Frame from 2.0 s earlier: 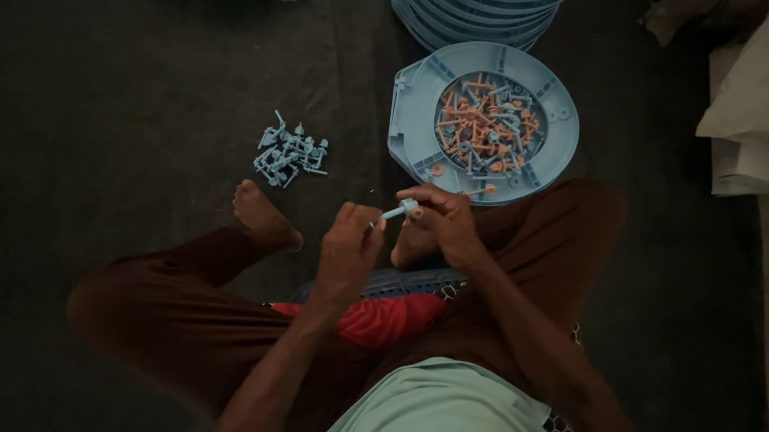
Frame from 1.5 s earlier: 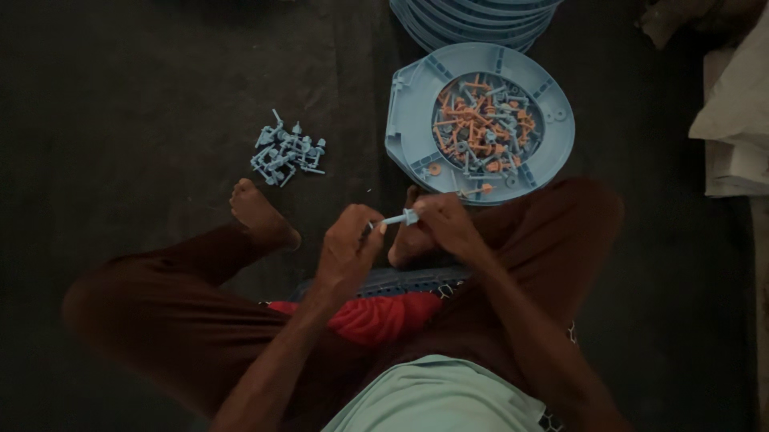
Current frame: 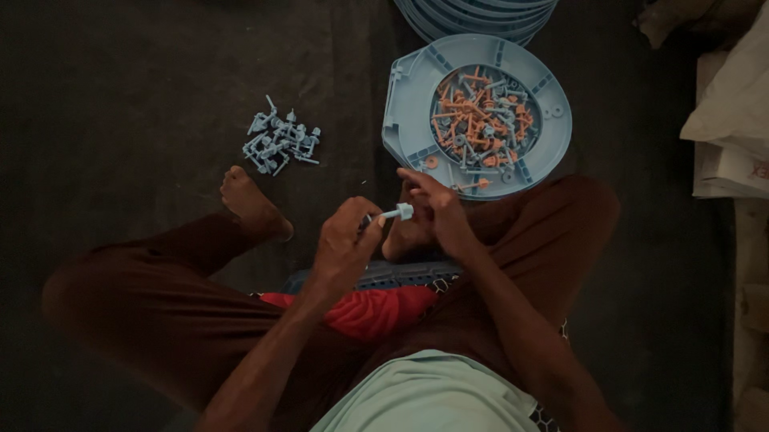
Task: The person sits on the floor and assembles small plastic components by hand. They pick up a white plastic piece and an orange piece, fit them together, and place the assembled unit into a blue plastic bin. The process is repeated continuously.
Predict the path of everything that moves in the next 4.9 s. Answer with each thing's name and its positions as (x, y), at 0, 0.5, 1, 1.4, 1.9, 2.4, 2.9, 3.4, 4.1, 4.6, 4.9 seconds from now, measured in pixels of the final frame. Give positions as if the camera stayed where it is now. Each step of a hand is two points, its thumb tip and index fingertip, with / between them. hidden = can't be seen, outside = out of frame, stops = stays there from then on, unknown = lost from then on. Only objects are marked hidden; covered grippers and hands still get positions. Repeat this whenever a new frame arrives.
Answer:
light blue hinge bolt with nut: (392, 214) (391, 216) (386, 213) (321, 175) hidden hidden hidden hidden hidden hidden hidden
left hand: (379, 219)/(376, 219) (380, 221)/(378, 224) (374, 218)/(375, 220) (316, 180)/(311, 178) (281, 88)/(274, 75) (299, 6)/outside (290, 11)/outside (309, 25)/(302, 6) (308, 30)/(300, 12) (309, 30)/(300, 14) (309, 22)/(299, 7)
right hand: (443, 196)/(403, 164) (442, 214)/(415, 155) (459, 203)/(433, 151) (576, 172)/(538, 155) (507, 158)/(505, 154) (422, 173)/(429, 169) (426, 172)/(430, 170) (549, 130)/(534, 143) (482, 143)/(485, 135) (456, 157)/(455, 147) (456, 145)/(458, 140)

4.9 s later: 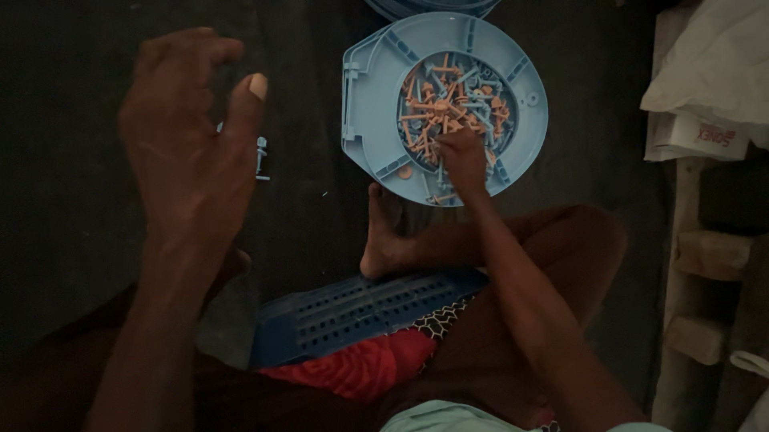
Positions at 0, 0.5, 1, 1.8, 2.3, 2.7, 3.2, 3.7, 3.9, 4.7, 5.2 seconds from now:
light blue L-shaped hinge bolt: hidden hidden hidden hidden hidden hidden hidden (457, 224) (468, 305) (337, 285) (355, 284)
left hand: (254, 82)/(233, 57) (277, 88)/(258, 63) (271, 106)/(262, 74) (279, 78)/(266, 55) (276, 82)/(261, 52) (261, 89)/(239, 56) (274, 94)/(257, 65) (408, 270)/(418, 233) (427, 330)/(477, 314) (326, 300)/(318, 280) (348, 296)/(337, 290)
right hand: (436, 144)/(438, 138) (519, 106)/(513, 111) (536, 127)/(525, 126) (476, 176)/(490, 170) (485, 166)/(487, 170) (442, 154)/(445, 152) (466, 146)/(463, 147) (484, 193)/(474, 202) (447, 255)/(433, 257) (426, 268)/(413, 251) (417, 278)/(408, 256)

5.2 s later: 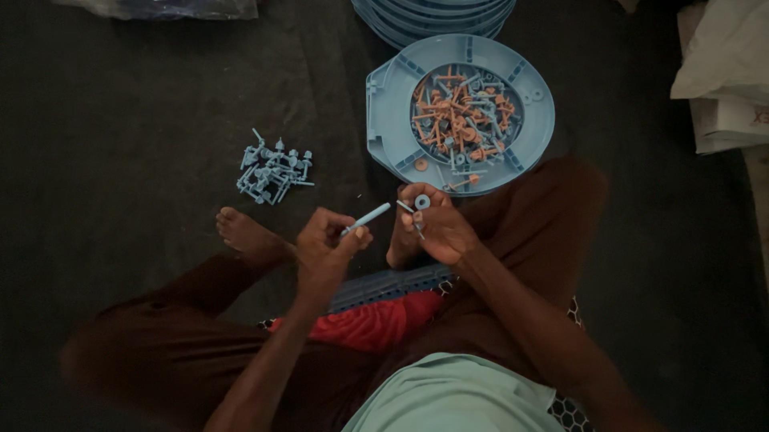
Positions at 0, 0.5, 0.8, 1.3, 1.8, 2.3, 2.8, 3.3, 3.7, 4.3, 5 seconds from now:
light blue L-shaped hinge bolt: (365, 218) (367, 195) (361, 201) (363, 203) (369, 218) (373, 213) (366, 208) (355, 210) (365, 211) stops
flat light blue washer: (405, 206) (386, 219) (375, 218) (385, 208) (386, 199) (380, 202) (356, 213) (348, 215) (342, 217) (348, 221) (352, 224)
light blue plastic nut: (422, 202) (405, 214) hidden hidden hidden hidden hidden (396, 204) (400, 194) (391, 201) (387, 203)
left hand: (359, 227)/(352, 224) (377, 224)/(375, 207) (371, 221)/(369, 219) (360, 218)/(371, 213) (368, 225)/(363, 216) (371, 229)/(370, 223) (361, 214)/(358, 193) (332, 210)/(338, 212) (356, 215)/(349, 210) (362, 215)/(351, 213) (362, 216)/(358, 215)
right hand: (415, 213)/(408, 198) (402, 218)/(391, 212) (396, 210)/(386, 209) (395, 202)/(393, 208) (393, 196)/(394, 198) (391, 201)/(389, 197) (372, 225)/(365, 213) (407, 200)/(392, 191) (407, 188)/(400, 185) (400, 192)/(392, 197) (395, 191)/(388, 195)

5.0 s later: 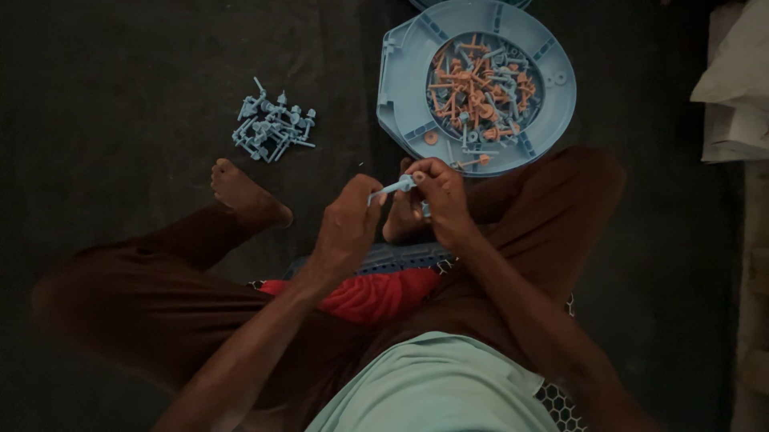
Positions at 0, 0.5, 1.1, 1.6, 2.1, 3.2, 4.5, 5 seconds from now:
light blue L-shaped hinge bolt: (388, 190) (392, 191) (393, 193) (394, 191) (392, 194) (376, 199) (313, 144) (313, 144)
light blue plastic nut: (406, 182) (408, 184) (412, 187) (414, 186) (413, 190) (393, 196) (329, 132) (329, 132)
light blue plastic nut: (425, 210) (428, 210) (435, 209) (441, 207) (454, 206) hidden hidden hidden
left hand: (382, 192)/(377, 191) (382, 196)/(379, 194) (382, 194)/(381, 201) (382, 192)/(381, 199) (384, 195)/(381, 201) (373, 198)/(373, 204) (294, 29)/(289, 10) (282, 31)/(278, 13)
right hand: (416, 171)/(407, 174) (416, 171)/(404, 177) (419, 180)/(400, 189) (449, 180)/(421, 177) (472, 199)/(434, 167) (439, 170)/(408, 165) (531, 142)/(526, 140) (496, 159)/(500, 152)

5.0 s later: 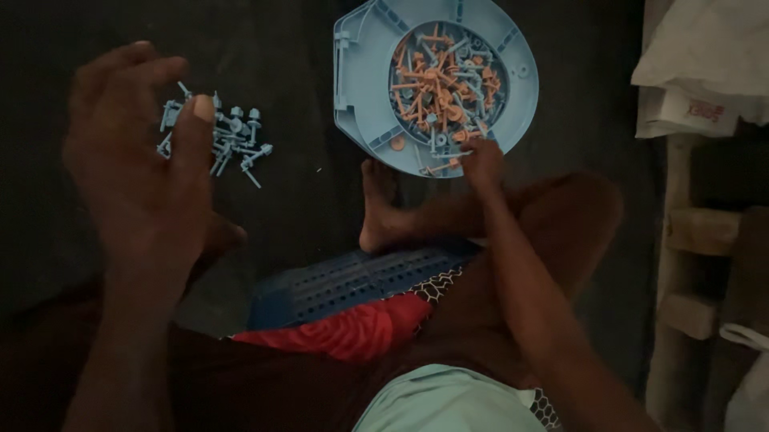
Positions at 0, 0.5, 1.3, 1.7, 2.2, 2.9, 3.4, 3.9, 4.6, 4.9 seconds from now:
light blue L-shaped hinge bolt: (451, 155) (448, 145) (356, 231) (313, 164) (300, 150) (289, 147) (289, 148) (285, 143) (275, 144) (275, 135)
left hand: (191, 109)/(178, 85) (223, 111)/(203, 87) (351, 248)/(354, 236) (300, 186)/(295, 174) (277, 165)/(273, 145) (265, 164)/(259, 147) (266, 162)/(262, 143) (265, 158)/(261, 144) (260, 160)/(255, 144) (255, 154)/(254, 143)
right hand: (460, 156)/(463, 148) (456, 154)/(459, 148) (361, 235)/(351, 235) (446, 159)/(445, 154) (444, 152)/(449, 143) (475, 147)/(474, 144) (452, 144)/(452, 142) (431, 120)/(420, 107) (441, 103)/(436, 83) (431, 110)/(424, 86)

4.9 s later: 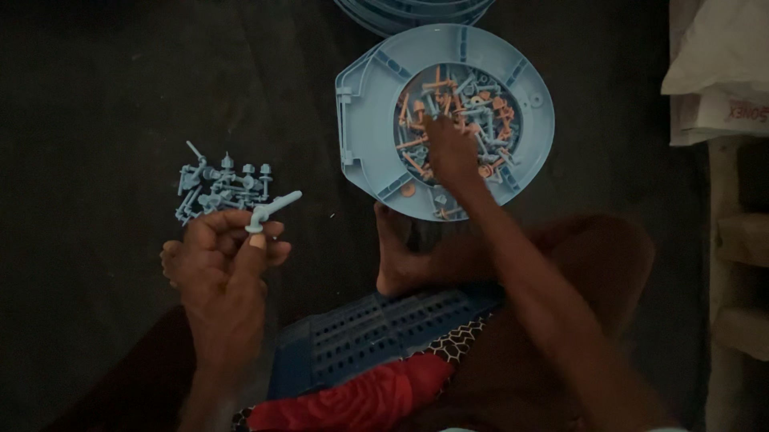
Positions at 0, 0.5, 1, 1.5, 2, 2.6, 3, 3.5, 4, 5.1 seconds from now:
light blue L-shaped hinge bolt: (274, 205) (277, 204) (283, 202) (283, 202) (289, 203) (286, 210) (290, 211) (296, 207) (295, 209) (367, 306)
flat light blue washer: hidden hidden hidden hidden hidden hidden hidden hidden (485, 133) (385, 277)
left hand: (254, 232)/(251, 219) (259, 228)/(252, 214) (265, 225)/(257, 212) (262, 227)/(253, 214) (266, 225)/(261, 211) (264, 232)/(256, 220) (268, 233)/(262, 218) (282, 226)/(276, 216) (275, 229)/(270, 217) (343, 331)/(341, 320)
right hand: (436, 142)/(428, 117) (436, 157)/(436, 141) (461, 136)/(456, 103) (419, 161)/(413, 139) (472, 131)/(482, 117) (435, 157)/(444, 152) (474, 122)/(469, 116) (480, 117)/(476, 112) (487, 131)/(487, 125) (394, 282)/(385, 273)

